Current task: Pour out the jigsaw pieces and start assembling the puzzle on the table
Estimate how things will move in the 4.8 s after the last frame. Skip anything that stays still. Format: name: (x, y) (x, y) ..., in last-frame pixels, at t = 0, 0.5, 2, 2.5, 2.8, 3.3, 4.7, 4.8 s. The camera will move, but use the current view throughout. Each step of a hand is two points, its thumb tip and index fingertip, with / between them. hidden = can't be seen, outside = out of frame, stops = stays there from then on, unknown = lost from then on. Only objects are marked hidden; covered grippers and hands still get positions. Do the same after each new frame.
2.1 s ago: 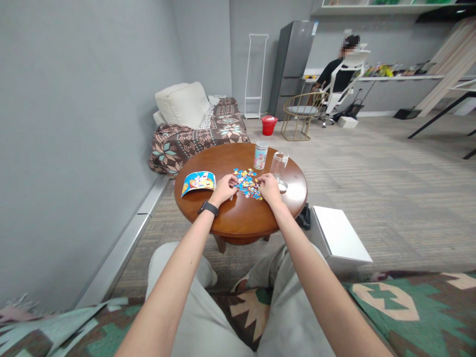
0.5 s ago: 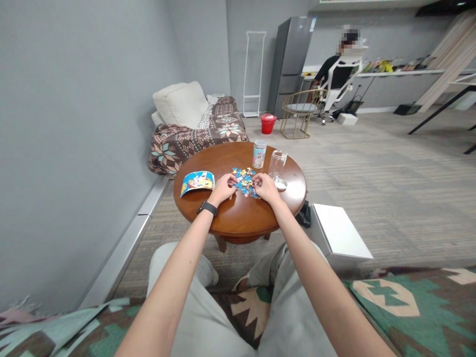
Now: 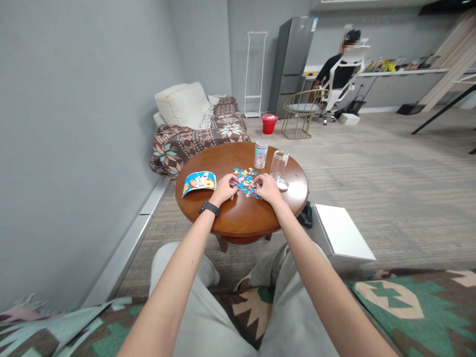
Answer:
right hand: (259, 187)/(254, 184) (259, 188)/(254, 184) (262, 186)/(257, 189) (261, 186)/(255, 188) (259, 187)/(253, 188) (252, 183)/(251, 178) (234, 175)/(233, 168) (233, 176)/(232, 170)

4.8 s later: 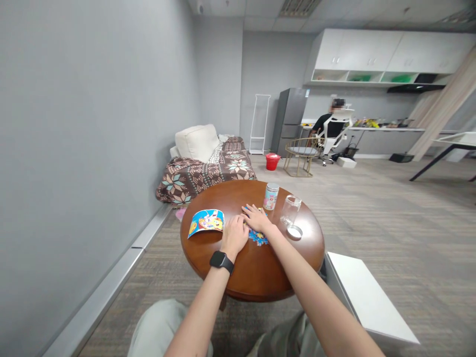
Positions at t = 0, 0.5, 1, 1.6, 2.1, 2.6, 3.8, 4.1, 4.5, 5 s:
clear plastic jar: (291, 209) (291, 209) (287, 208) (283, 207) (252, 199) stops
round silver jar lid: (295, 232) (295, 232) (295, 232) (295, 232) (295, 232) (293, 228) (252, 187) stops
left hand: (243, 225)/(246, 222) (245, 226)/(246, 228) (250, 228)/(252, 227) (251, 228)/(251, 229) (252, 229)/(251, 229) (251, 228)/(251, 228) (251, 230)/(252, 229) (251, 230)/(252, 229) (252, 230)/(252, 229) (240, 226)/(235, 223)
right hand: (244, 216)/(243, 208) (252, 221)/(247, 219) unknown

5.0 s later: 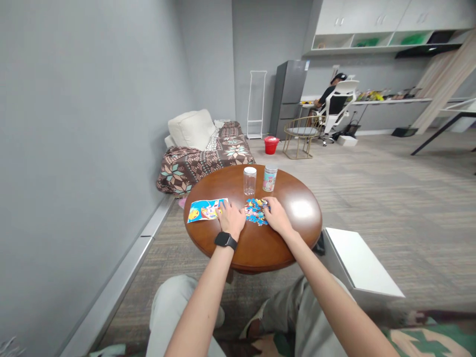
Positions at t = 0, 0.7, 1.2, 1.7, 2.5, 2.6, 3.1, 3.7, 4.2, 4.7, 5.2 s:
left hand: (239, 209)/(235, 206) (246, 210)/(247, 210) (244, 212)/(248, 207) (239, 211)/(242, 212) (247, 213)/(248, 213) (246, 212)/(248, 212) (243, 207)/(246, 206) (245, 211)/(250, 209) stops
right hand: (266, 207)/(261, 201) (266, 207)/(260, 200) (261, 211)/(257, 201) (257, 215)/(255, 210) (255, 214)/(252, 217) (256, 212)/(253, 214) (258, 212)/(255, 212) (258, 217)/(255, 215) (257, 215)/(257, 214) (260, 212)/(258, 212) (265, 211)/(257, 206)

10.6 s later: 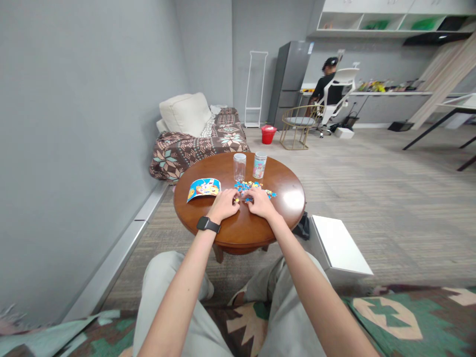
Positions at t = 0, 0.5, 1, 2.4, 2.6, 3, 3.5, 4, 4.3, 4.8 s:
right hand: (249, 202)/(243, 200) (250, 201)/(245, 199) (248, 202)/(243, 199) (258, 192)/(254, 189) (257, 193)/(253, 192) (261, 192)/(258, 189) (252, 195)/(252, 190) (253, 194)/(252, 193) (254, 195)/(252, 193) (258, 195)/(252, 189)

